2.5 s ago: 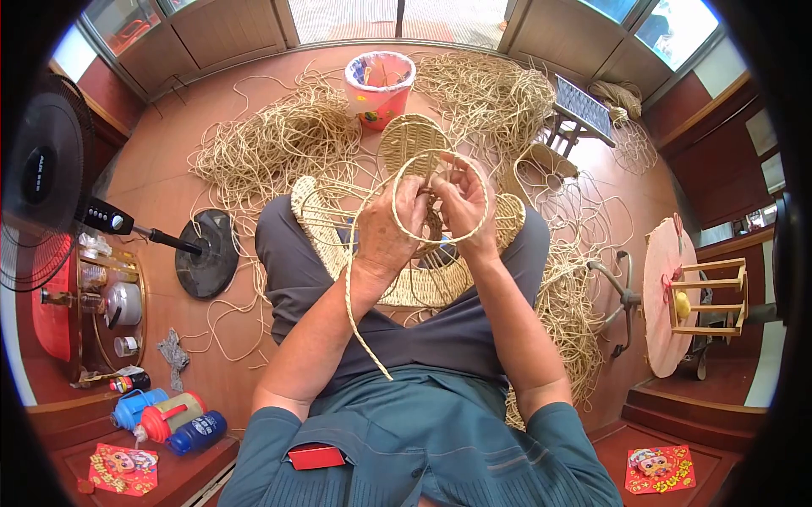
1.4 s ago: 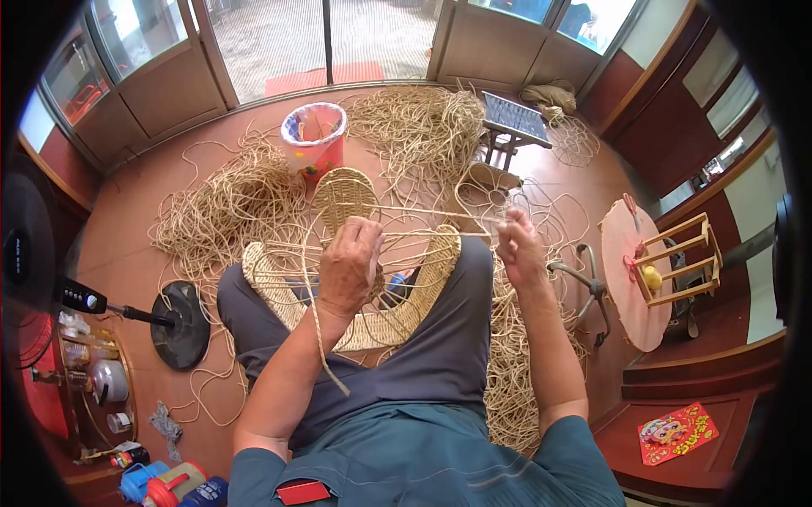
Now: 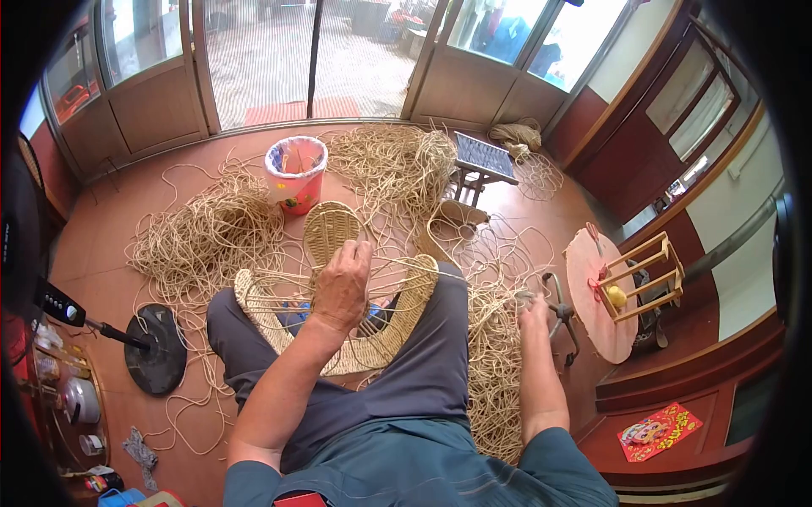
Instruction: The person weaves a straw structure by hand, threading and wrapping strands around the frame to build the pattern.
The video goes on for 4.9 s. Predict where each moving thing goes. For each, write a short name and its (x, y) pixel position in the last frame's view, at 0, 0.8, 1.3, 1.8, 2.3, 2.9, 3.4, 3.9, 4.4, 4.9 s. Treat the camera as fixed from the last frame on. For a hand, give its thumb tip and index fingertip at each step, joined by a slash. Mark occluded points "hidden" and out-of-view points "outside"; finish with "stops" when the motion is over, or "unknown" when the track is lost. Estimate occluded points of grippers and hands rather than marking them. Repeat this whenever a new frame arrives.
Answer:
long straw strand: (447, 275) (413, 246) (332, 243) (321, 212) (337, 216) (330, 213) (343, 213) (337, 241) (318, 245) (318, 234)
left hand: (369, 263)/(366, 257) (369, 248)/(363, 237) (305, 250)/(305, 245) (299, 209)/(298, 202) (319, 201)/(314, 195) (329, 247)/(297, 214) (329, 255)/(318, 207) (315, 267)/(309, 231) (292, 254)/(291, 246) (316, 235)/(303, 219)
right hand: (541, 287)/(535, 291) (468, 267)/(483, 243) (363, 276)/(360, 262) (336, 292)/(340, 261) (330, 285)/(337, 257) (337, 282)/(340, 255) (341, 279)/(342, 257) (337, 284)/(335, 262) (334, 284)/(324, 259) (328, 283)/(323, 260)

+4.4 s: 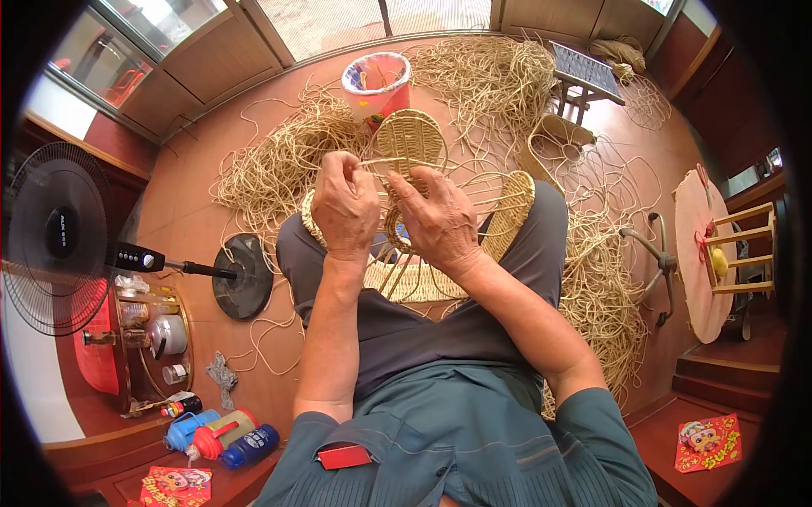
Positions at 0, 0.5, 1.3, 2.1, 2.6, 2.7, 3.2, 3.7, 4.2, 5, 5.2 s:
long straw strand: (387, 160) (388, 148) (296, 200) (359, 168) (363, 137) (365, 137) (278, 236) (343, 184) (349, 162) (358, 161) (361, 162)
left hand: (357, 172)/(356, 163) (384, 148)/(370, 133) (222, 218)/(223, 214) (361, 187)/(359, 177) (373, 160)/(357, 138) (362, 168)/(349, 147) (194, 263)/(199, 257) (373, 225)/(370, 212) (391, 169)/(384, 176) (405, 185)/(405, 175) (405, 184)/(404, 174)
right hand: (408, 203)/(394, 176) (402, 202)/(393, 177) (381, 196)/(376, 189) (388, 176)/(396, 176) (385, 185)/(389, 183) (386, 186)/(388, 182) (378, 190)/(380, 186) (393, 174)/(399, 169) (393, 153)/(399, 147) (411, 165)/(415, 153) (414, 162)/(413, 140)

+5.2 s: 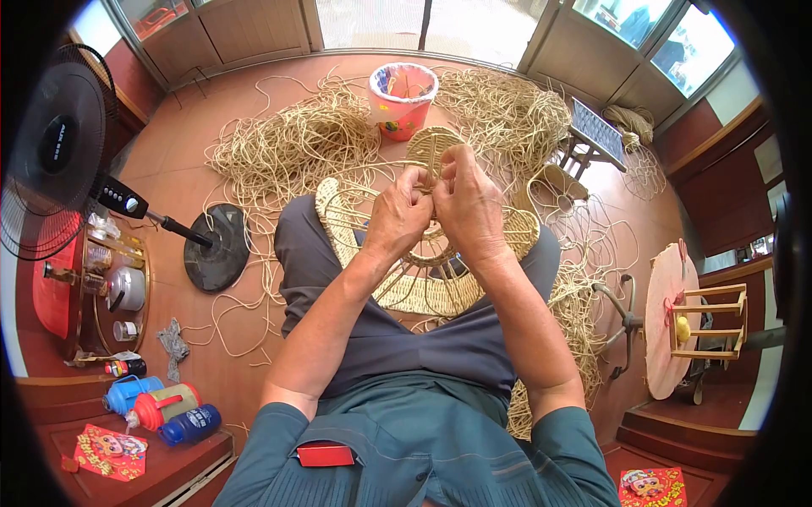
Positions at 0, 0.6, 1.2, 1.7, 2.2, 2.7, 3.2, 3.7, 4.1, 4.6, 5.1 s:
long straw strand: (393, 164) (398, 169) (421, 169) (473, 177) (500, 143) (494, 121) (449, 100) (448, 104) (475, 173) (522, 201) (537, 224)
left hand: (429, 196)/(428, 187) (428, 198)/(426, 188) (430, 191)/(427, 186) (430, 195)/(438, 182) (443, 186)/(444, 178) (445, 193)/(445, 187) (446, 194)/(444, 188) (442, 196)/(443, 190) (460, 201)/(466, 187) (473, 201)/(478, 195) (472, 194)/(481, 172)
right hand: (445, 178)/(450, 158) (445, 190)/(450, 179) (435, 191)/(444, 179) (510, 182)/(517, 175) (550, 158)/(558, 147) (453, 177)/(461, 145) (462, 185)/(470, 162) (473, 185)/(481, 160) (502, 193)/(511, 181) (572, 222)/(586, 218) (599, 283)/(599, 285)

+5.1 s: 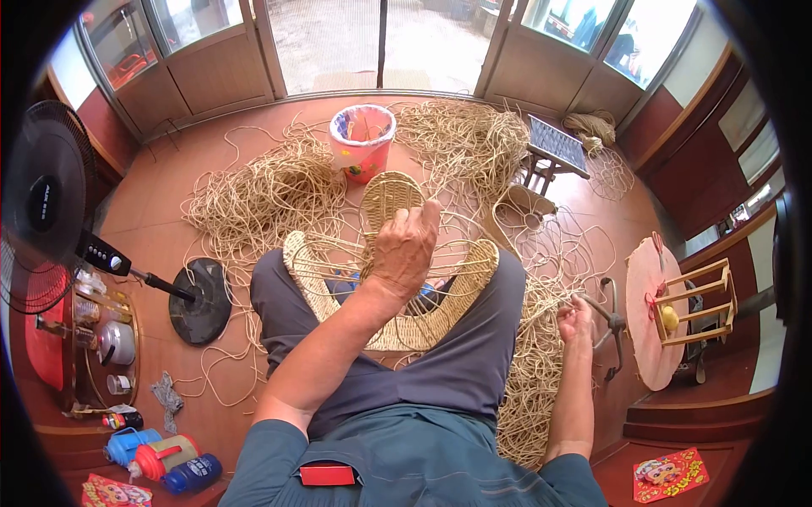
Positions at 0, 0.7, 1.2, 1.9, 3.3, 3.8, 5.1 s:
long straw strand: (504, 247) (404, 210) (388, 190) (401, 182) (405, 179) (404, 180) (371, 157)
left hand: (426, 233)/(431, 211) (382, 222)/(383, 210) (353, 183)/(359, 178) (382, 225)/(357, 185) (390, 216)/(373, 174) (371, 231)/(374, 187) (367, 213)/(360, 185)
right hand: (574, 293)/(574, 296) (469, 249)/(470, 231) (399, 266)/(404, 227) (390, 263)/(400, 227) (393, 259)/(399, 226) (394, 259)/(400, 227) (368, 250)/(368, 228)

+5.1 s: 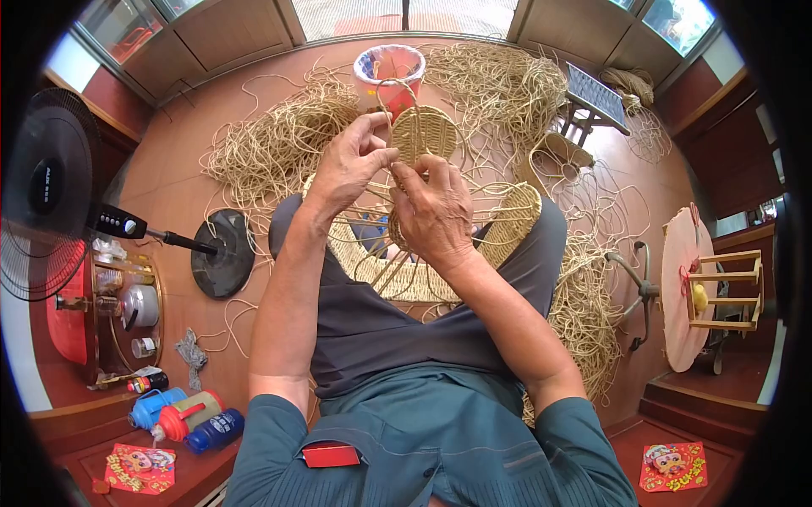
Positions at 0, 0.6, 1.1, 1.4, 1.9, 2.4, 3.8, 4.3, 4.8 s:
long straw strand: (400, 89) (334, 145) (242, 210) (222, 203) (267, 188) (402, 118) (493, 210) (460, 173) (391, 169)
left hand: (396, 150)/(388, 120) (274, 139)/(274, 130) (141, 198)/(144, 177) (112, 212)/(106, 179) (192, 180)/(196, 159) (367, 164)/(370, 141) (401, 169)/(398, 164) (406, 159)/(397, 164) (410, 174)/(410, 165)
right hand: (398, 191)/(398, 165) (396, 178)/(400, 170) (384, 182)/(385, 173) (396, 168)/(404, 168) (392, 168)/(400, 169) (399, 185)/(399, 172) (440, 165)/(445, 165) (414, 138)/(417, 128) (433, 159)/(436, 136)

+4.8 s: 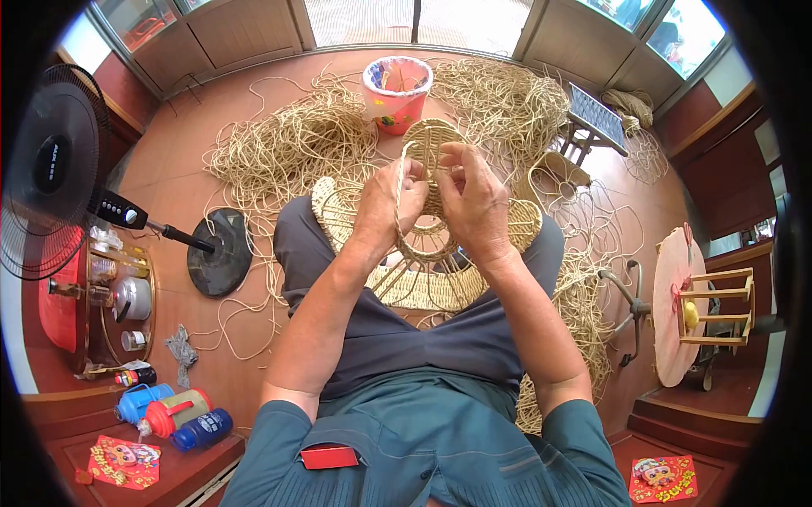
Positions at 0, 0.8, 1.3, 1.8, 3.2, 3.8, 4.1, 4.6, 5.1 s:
long straw strand: (402, 177) (405, 184) (410, 188) (500, 157) (464, 137) (482, 161) (511, 178) (534, 212) (534, 177)
left hand: (419, 184)/(418, 176) (427, 187)/(427, 178) (429, 190)/(420, 173) (436, 186)/(443, 176) (453, 188)/(444, 181) (452, 191)/(446, 178) (466, 192)/(464, 186) (475, 186)/(473, 174) (477, 181)/(475, 164)
right hand: (443, 171)/(447, 149) (437, 170)/(446, 150) (438, 188)/(446, 176) (569, 161)/(578, 162) (462, 178)/(472, 145) (499, 185)/(507, 169) (562, 202)/(564, 190) (605, 231)/(607, 228) (583, 208)/(587, 205)

